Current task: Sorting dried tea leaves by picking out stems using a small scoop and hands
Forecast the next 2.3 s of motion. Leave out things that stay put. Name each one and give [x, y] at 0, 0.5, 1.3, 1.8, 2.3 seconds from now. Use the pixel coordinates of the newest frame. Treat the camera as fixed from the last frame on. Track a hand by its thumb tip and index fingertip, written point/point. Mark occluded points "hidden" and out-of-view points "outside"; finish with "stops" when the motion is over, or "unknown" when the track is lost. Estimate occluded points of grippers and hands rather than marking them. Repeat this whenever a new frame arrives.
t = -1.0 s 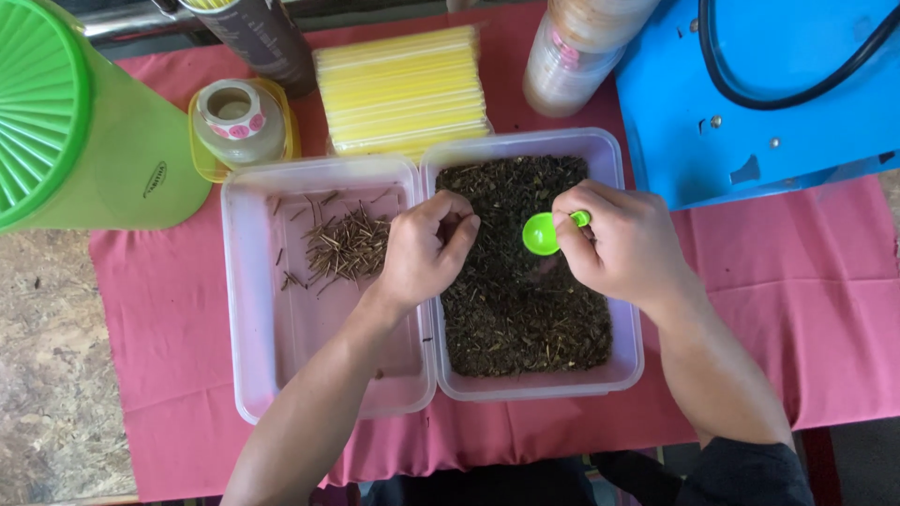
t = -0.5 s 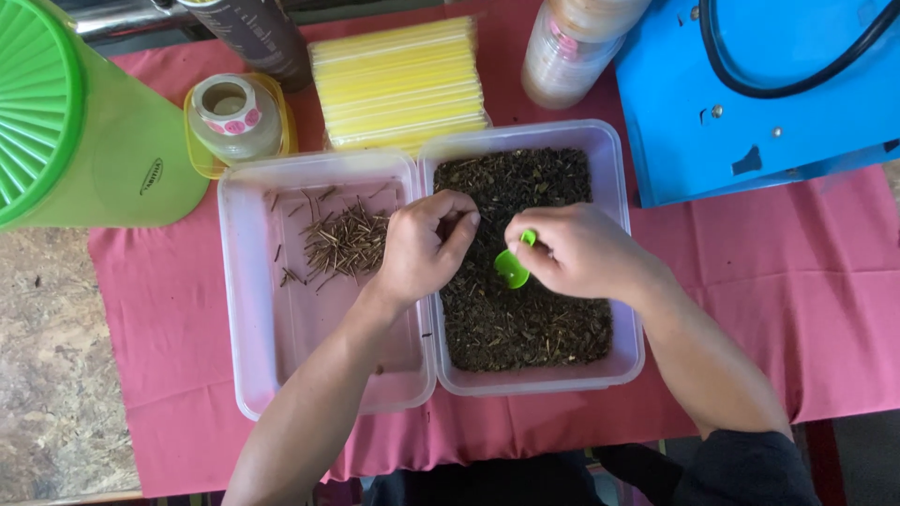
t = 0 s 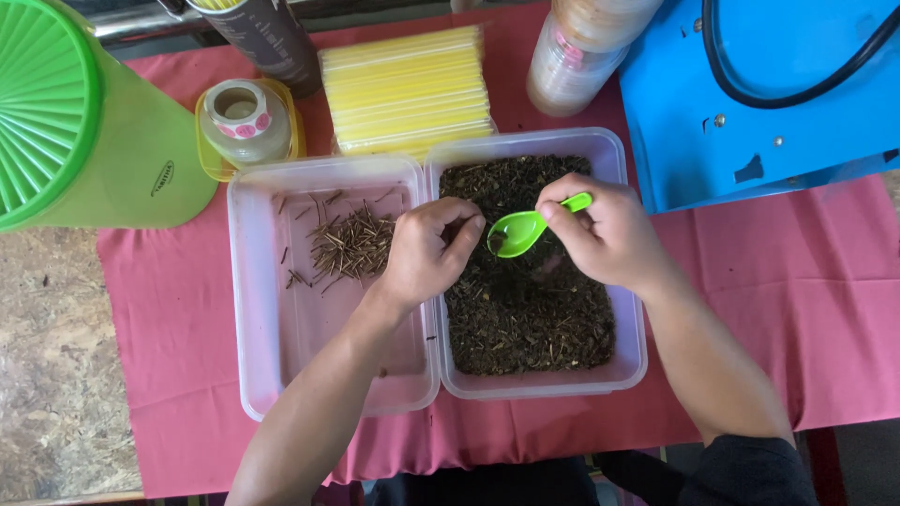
small green plastic scoop: [534, 226] [535, 225] [570, 202] [551, 205] [541, 221]
left hand: [479, 215]/[484, 220] [498, 236]/[485, 233] [463, 221]/[470, 233] [474, 211]/[474, 227] [468, 214]/[456, 238]
right hand: [541, 206]/[535, 213] [549, 200]/[538, 208] [572, 197]/[573, 215] [565, 194]/[561, 199] [555, 212]/[553, 219]

